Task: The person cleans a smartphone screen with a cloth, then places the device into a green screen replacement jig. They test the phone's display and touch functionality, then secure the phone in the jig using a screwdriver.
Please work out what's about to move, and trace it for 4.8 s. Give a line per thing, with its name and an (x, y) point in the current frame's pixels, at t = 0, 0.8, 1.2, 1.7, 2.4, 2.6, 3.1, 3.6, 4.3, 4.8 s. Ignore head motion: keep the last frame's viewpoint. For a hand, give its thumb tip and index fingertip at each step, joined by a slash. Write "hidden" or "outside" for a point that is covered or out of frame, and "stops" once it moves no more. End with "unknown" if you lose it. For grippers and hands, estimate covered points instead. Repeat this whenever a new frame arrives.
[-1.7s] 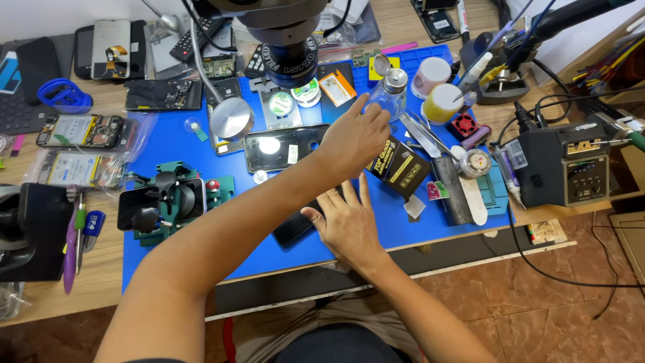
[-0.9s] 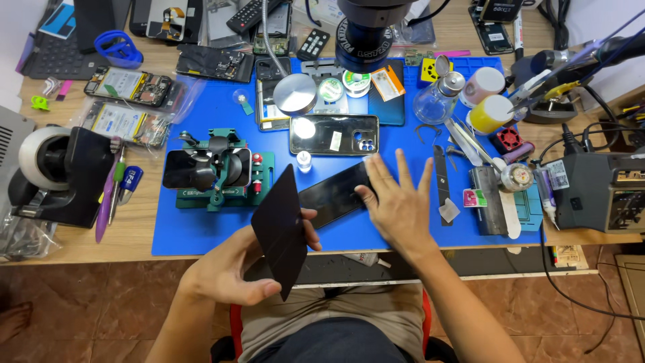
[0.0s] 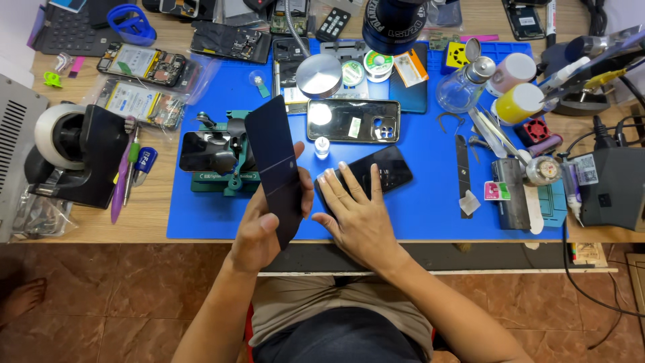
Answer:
small white cleaning wipe: (326, 176) (382, 153) (397, 154) (332, 187) (322, 200) (349, 181) (354, 178) (338, 186) (402, 159) (325, 188)
clear glass screen protector: (275, 171) (286, 172) (276, 175) (268, 177) (265, 178) (260, 178) (267, 177) (272, 177) stops
black and gold screen protector backing sheet: (275, 171) (286, 172) (276, 175) (268, 177) (265, 178) (260, 178) (267, 177) (272, 177) stops
left hand: (273, 230)/(300, 154) (275, 211)/(310, 159) (267, 215)/(302, 160) (259, 219)/(294, 160) (257, 223)/(292, 162) (253, 223)/(288, 161) (258, 219)/(292, 161) (266, 222)/(298, 163) (268, 225)/(298, 163) (267, 229)/(297, 164)
right hand: (311, 222)/(320, 185) (366, 186)/(379, 157) (380, 187)/(395, 160) (312, 232)/(328, 194) (309, 243)/(318, 210) (339, 219)/(348, 188) (345, 216)/(352, 184) (330, 225)/(335, 192) (386, 193)/(399, 165) (311, 234)/(321, 197)

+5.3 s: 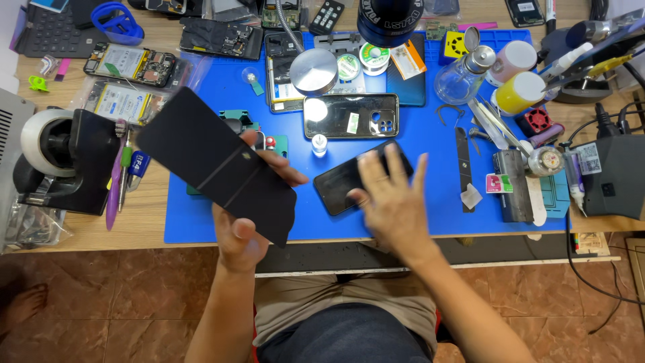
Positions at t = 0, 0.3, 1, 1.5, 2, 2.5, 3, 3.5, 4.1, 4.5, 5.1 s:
small white cleaning wipe: (366, 157) (352, 167) (315, 180) (399, 155) (397, 168) (394, 171) (354, 173) (342, 188) (333, 192) (329, 170) (315, 178)
clear glass screen protector: (220, 166) (167, 156) (248, 157) (263, 171) (254, 196) (262, 197) (269, 203) (273, 200) (267, 198) stops
black and gold screen protector backing sheet: (220, 166) (167, 156) (248, 157) (263, 171) (254, 196) (262, 197) (269, 203) (273, 200) (267, 198) stops
left hand: (247, 238)/(254, 141) (203, 219)/(207, 126) (274, 215)/(271, 135) (309, 219)/(259, 149) (310, 243)/(256, 171) (317, 237)/(260, 160) (313, 241)/(259, 164) (311, 233)/(265, 168) (304, 228)/(261, 165) (307, 228)/(259, 163) (309, 229)/(256, 161)
right hand: (347, 196)/(360, 164) (346, 209)/(349, 175) (309, 228)/(312, 190) (381, 194)/(396, 162) (383, 207)/(394, 175) (378, 213)/(389, 178) (341, 214)/(351, 180) (330, 233)/(336, 196) (321, 239)/(328, 199) (315, 209)/(326, 177) (308, 223)/(311, 189)

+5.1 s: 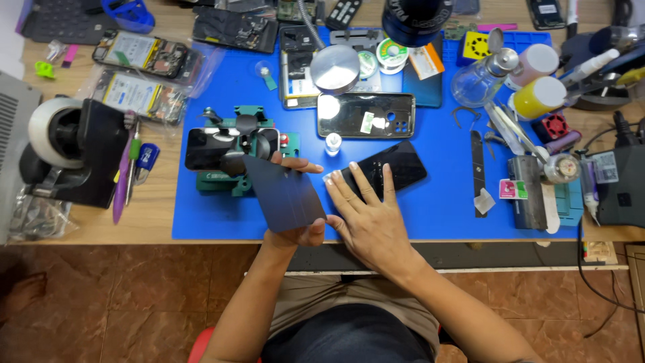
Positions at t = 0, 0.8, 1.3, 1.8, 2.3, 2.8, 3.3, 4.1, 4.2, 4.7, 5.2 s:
small white cleaning wipe: (331, 177) (331, 185) (334, 192) (375, 183) (405, 177) (331, 264) (331, 264) (331, 264) (331, 264) (331, 264) hidden
clear glass screen protector: (283, 194) (283, 193) (282, 193) (281, 199) (250, 221) (287, 210) (405, 232) (442, 252) (444, 254) (478, 261) (446, 212)
black and gold screen protector backing sheet: (283, 194) (288, 191) (288, 192) (288, 199) (263, 222) (304, 214) (418, 235) (454, 256) (455, 257) (458, 268) (348, 282)
left hand: (327, 231)/(275, 158) (332, 236)/(277, 158) (334, 237)/(274, 154) (334, 244)/(272, 159) (327, 263)/(261, 174) (341, 233)/(290, 161) (390, 259)/(413, 197) (406, 235)/(406, 250) (407, 234)/(404, 251) (409, 261)/(413, 271) (302, 275)/(307, 281)
right hand: (323, 223)/(327, 188) (321, 233)/(326, 198) (323, 243)/(328, 206) (359, 227)/(367, 191) (386, 218)/(397, 182) (373, 247)/(366, 235) (413, 263)/(419, 212) (433, 284)/(462, 228) (434, 284)/(465, 231) (509, 284)/(489, 227) (442, 247)/(457, 191)

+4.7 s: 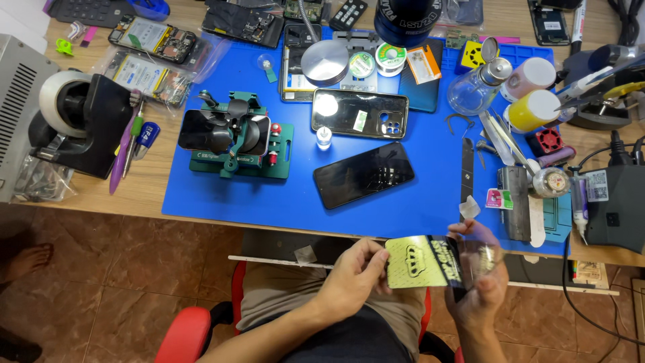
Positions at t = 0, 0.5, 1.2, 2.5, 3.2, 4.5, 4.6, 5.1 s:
clear glass screen protector: (453, 262) (424, 209) (364, 172) (355, 172) (351, 180) (365, 179) stops
black and gold screen protector backing sheet: (427, 262) (324, 270) (299, 247) stops
left hand: (387, 257)/(389, 267) (283, 263)/(288, 270) (212, 235)/(213, 236) (325, 229)/(303, 177) (340, 212)/(335, 146) (340, 209)/(336, 148) (339, 210)/(336, 148) (325, 209)/(323, 150)
right hand: (479, 285)/(469, 231) (417, 244)/(435, 188) (373, 202)/(363, 151) (364, 204)/(353, 152) (355, 207)/(356, 152) (405, 205)/(405, 164) (406, 205)/(406, 164) (407, 212)/(406, 164)

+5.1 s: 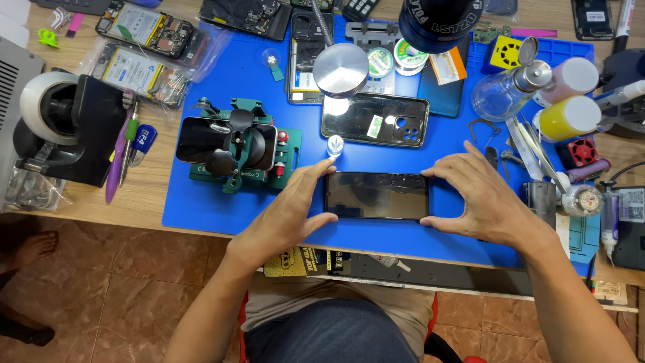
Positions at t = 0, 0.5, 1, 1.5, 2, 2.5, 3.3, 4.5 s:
left hand: (336, 227)/(335, 166) (324, 225)/(323, 158) (333, 226)/(323, 150) (333, 225)/(322, 150) (330, 226)/(322, 150) (331, 224)/(321, 149) (336, 224)/(326, 149) (332, 226)/(319, 148)

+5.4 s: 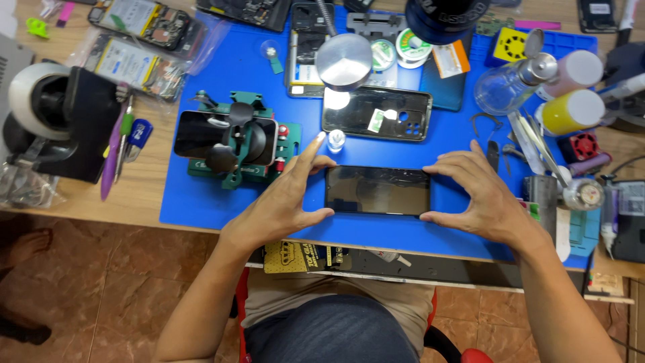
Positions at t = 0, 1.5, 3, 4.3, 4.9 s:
left hand: (332, 221)/(324, 141) (335, 218)/(331, 140) (332, 222)/(331, 147) (340, 220)/(340, 151) (335, 204)/(346, 162)

